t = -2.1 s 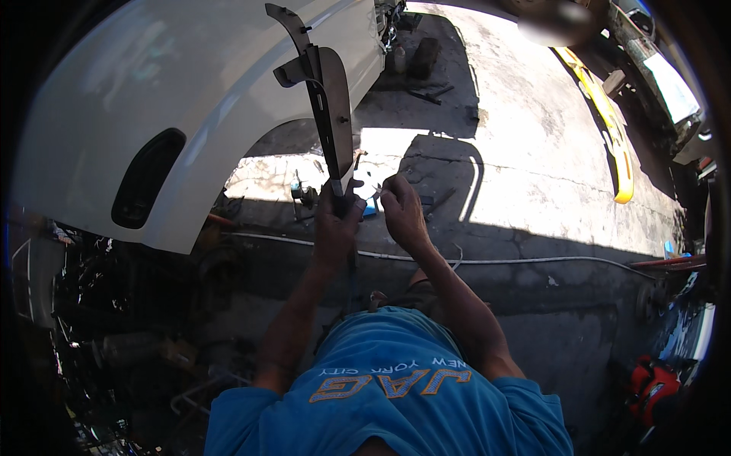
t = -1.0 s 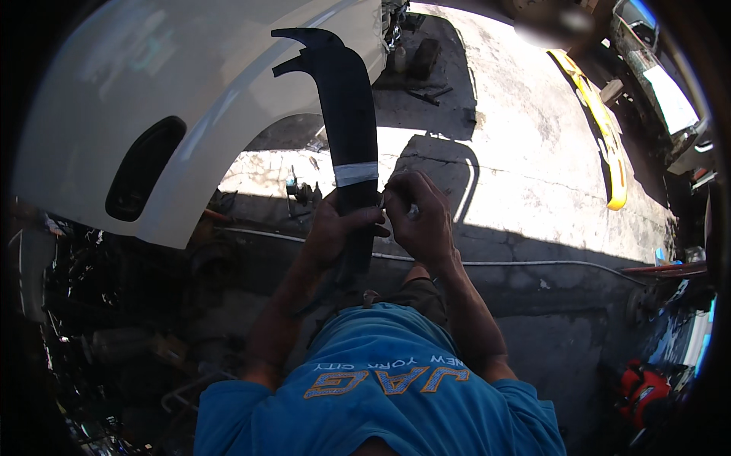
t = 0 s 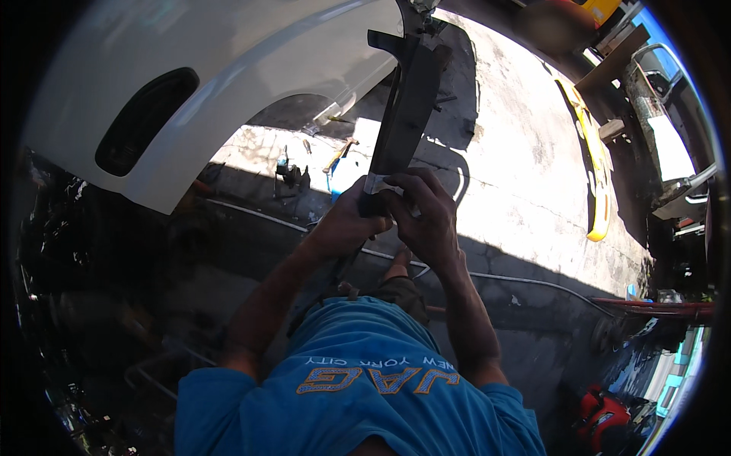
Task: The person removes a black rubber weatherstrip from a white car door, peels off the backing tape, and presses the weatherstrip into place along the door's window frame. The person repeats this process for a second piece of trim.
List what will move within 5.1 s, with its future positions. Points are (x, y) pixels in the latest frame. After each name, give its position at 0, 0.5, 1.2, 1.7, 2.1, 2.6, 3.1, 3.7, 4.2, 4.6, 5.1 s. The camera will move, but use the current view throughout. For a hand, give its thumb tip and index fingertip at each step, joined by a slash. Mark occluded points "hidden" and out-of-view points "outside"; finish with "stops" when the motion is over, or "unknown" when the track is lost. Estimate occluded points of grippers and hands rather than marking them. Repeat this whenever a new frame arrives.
curved dark gray window trim: (386, 142) (408, 172) (375, 226) (316, 140) (383, 190) (387, 212) (408, 222) (434, 214) (441, 167) (431, 165) (410, 159)
wide black trim with pointed end: (400, 142) (421, 173) (380, 212) (356, 222) (374, 208) (376, 223) (388, 232) (409, 224) (412, 178) (406, 168) (386, 169)
strip of white tape: (376, 184) (389, 202) (384, 230) (380, 245) (396, 226) (401, 229) (404, 232) (418, 247) (428, 257) (408, 244) (400, 231)
left hand: (386, 222)/(388, 191) (405, 233)/(401, 216) (375, 217)/(382, 238) (344, 228)/(361, 236) (370, 212)/(384, 226) (388, 230)/(391, 229) (397, 258)/(387, 257) (407, 278)/(401, 269) (406, 255)/(404, 235) (410, 243)/(397, 225) (402, 246)/(391, 230)
right hand: (388, 195)/(391, 178) (400, 205)/(402, 195) (377, 249)/(374, 241) (389, 230)/(381, 236) (402, 208)/(396, 216) (388, 226)/(387, 233) (420, 212)/(416, 219) (407, 227)/(407, 229) (439, 242)/(437, 249) (419, 230)/(427, 236) (412, 215)/(417, 220)

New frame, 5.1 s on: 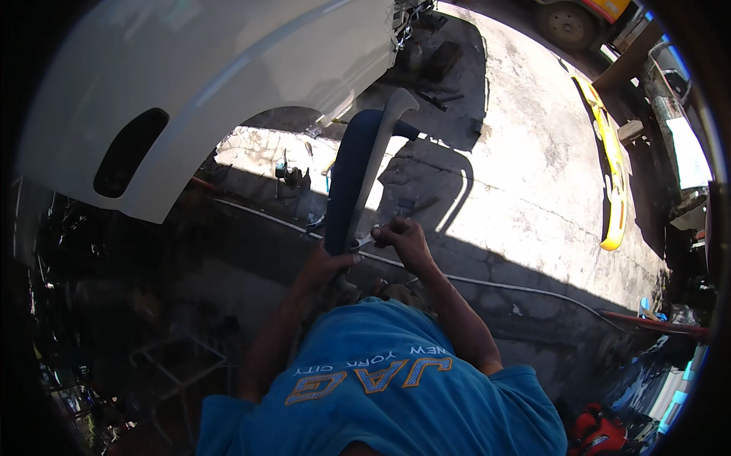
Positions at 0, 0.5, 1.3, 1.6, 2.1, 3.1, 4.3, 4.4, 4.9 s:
curved dark gray window trim: (372, 171) (391, 162) (447, 119) (441, 104) (433, 109) (388, 102) (152, 15) (142, 22) hidden
wide black trim with pointed end: (347, 182) (359, 167) (402, 143) (393, 130) (386, 135) (361, 95) (195, 163) (186, 172) (140, 211)
strip of white tape: (364, 243) (339, 242) (310, 240) hidden hidden hidden hidden hidden hidden
left hand: (358, 260)/(353, 242) (350, 240)/(347, 237) (307, 247)/(300, 232) (297, 240)/(290, 225) (310, 204)/(301, 178) (349, 99)/(371, 73) (237, 167)/(221, 166) (227, 176)/(213, 174) (167, 217)/(156, 212)
right hand: (376, 228)/(384, 232) (373, 198)/(366, 187) (408, 163)/(408, 159) (406, 139)/(399, 132) (403, 131)/(390, 129) (374, 81)/(366, 90) (168, 32)/(168, 2) (157, 36)/(156, 7) unknown

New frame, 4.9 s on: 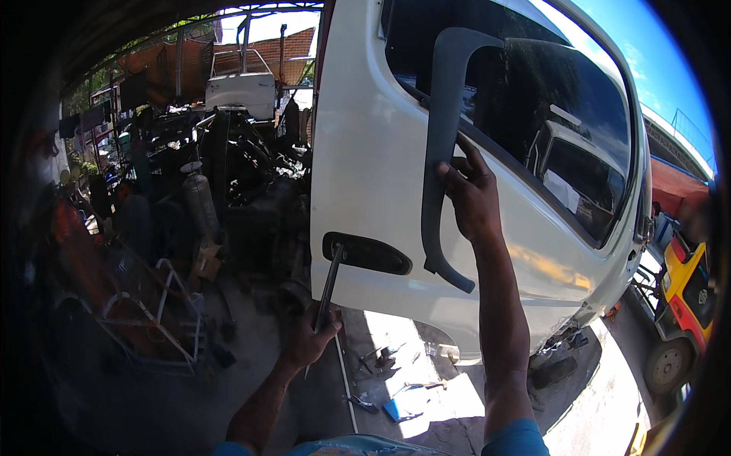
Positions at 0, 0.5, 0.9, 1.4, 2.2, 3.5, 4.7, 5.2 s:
curved dark gray window trim: (440, 154) (395, 39) (384, 33) (388, 25) (401, 24) (411, 28) (431, 25) (428, 26)
wide black trim with pointed end: (327, 294) (309, 298) (315, 291) (316, 272) (286, 124) (340, 38) (352, 65) (353, 68)
white truck door: (474, 199) (474, 199) (474, 199) (474, 199) (474, 199) (423, 147) (437, 151) (447, 147)
left hand: (337, 325)/(333, 310) (326, 322)/(322, 311) (331, 315)/(326, 303) (327, 296)/(322, 284) (305, 144)/(298, 133) (358, 41)/(349, 45) (363, 42)/(374, 41) (356, 43)/(380, 42)
right hand: (437, 165)/(452, 136) outside outside (391, 0)/outside (403, 4)/(411, 4) (397, 29)/(417, 8) outside (404, 1)/outside

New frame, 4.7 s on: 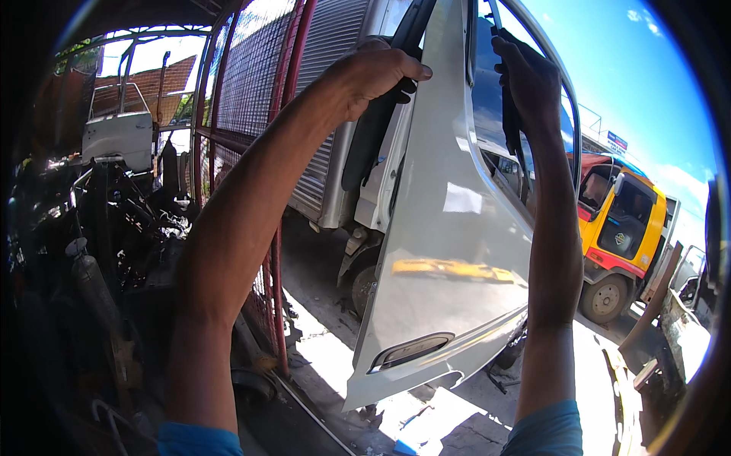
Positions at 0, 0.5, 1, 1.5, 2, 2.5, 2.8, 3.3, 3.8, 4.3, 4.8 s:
curved dark gray window trim: (506, 80) (504, 80) (520, 75) (546, 76) (541, 79) (533, 84) (529, 79) (514, 82) (506, 81) (493, 75) (476, 67)
wide black trim with pointed end: (383, 103) (392, 109) (423, 47) (429, 44) (418, 46) (400, 102) (398, 105) (402, 108) (423, 46) (419, 50) (388, 99)
white truck door: (468, 217) (475, 211) (481, 211) (488, 213) (484, 211) (481, 212) (483, 212) (481, 211) (487, 212) (484, 212) (479, 210)
left hand: (432, 77)/(412, 73) (442, 81)/(435, 79) (445, 83)/(433, 98) (447, 83)/(437, 94) (445, 81)/(439, 88) (445, 83)/(440, 83) (442, 83)/(437, 87) (443, 80)/(438, 89) (448, 84)/(440, 95) (447, 80)/(442, 87) (427, 77)/(427, 91)
right hand: (499, 43)/(498, 44) (495, 43)/(499, 42) (522, 48)/(517, 52) (555, 54)/(546, 57) (548, 58)/(539, 59) (537, 60)/(530, 60) (529, 57)/(524, 59) (510, 54)/(510, 52) (500, 53)/(503, 51) (486, 55)/(488, 43) (477, 58)/(480, 45)

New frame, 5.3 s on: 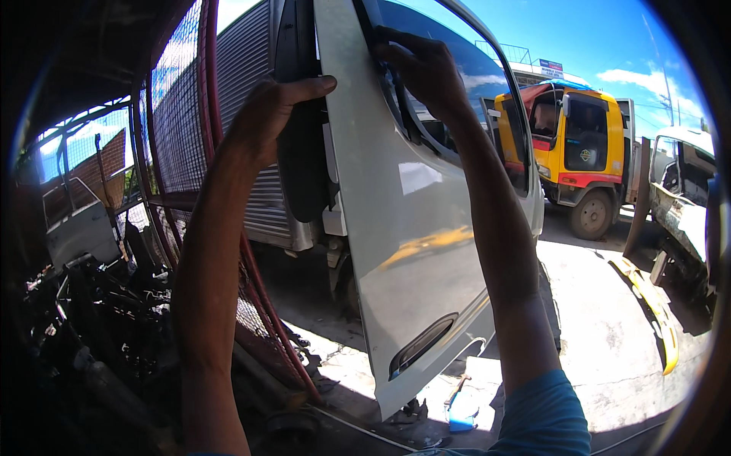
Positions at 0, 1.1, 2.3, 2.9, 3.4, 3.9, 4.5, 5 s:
curved dark gray window trim: (383, 51) (378, 52) (365, 72) (376, 81) (392, 75) (370, 76) (378, 74) (381, 73)
left hand: (333, 88)/(330, 93) (327, 80)/(323, 88) (336, 6)/outside (349, 3)/outside outside outside (378, 1)/outside (384, 1)/outside
right hand: (383, 49)/(380, 37) (370, 54)/(370, 37) (384, 124)/(385, 114) (402, 122)/(394, 121) (418, 99)/(406, 91) (390, 104)/(378, 84) (407, 136)/(404, 127) (407, 136)/(396, 118)

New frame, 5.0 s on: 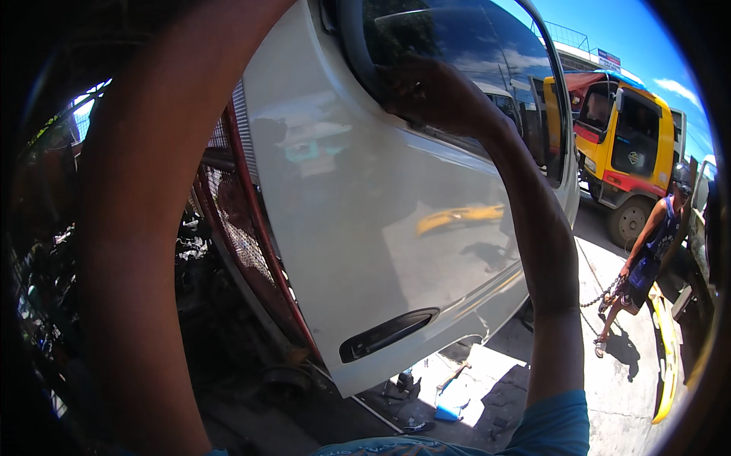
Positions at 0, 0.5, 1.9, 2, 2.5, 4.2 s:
curved dark gray window trim: (354, 34) (340, 14) (341, 24) (342, 25) (340, 27) (325, 26)
white truck door: (411, 171) (405, 169) (398, 173) (398, 174) (396, 171) (410, 170)
right hand: (386, 104)/(377, 83) (374, 80)/(364, 60) (390, 102)/(384, 81) (390, 102)/(385, 82) (399, 107)/(395, 93) (403, 112)/(386, 100)

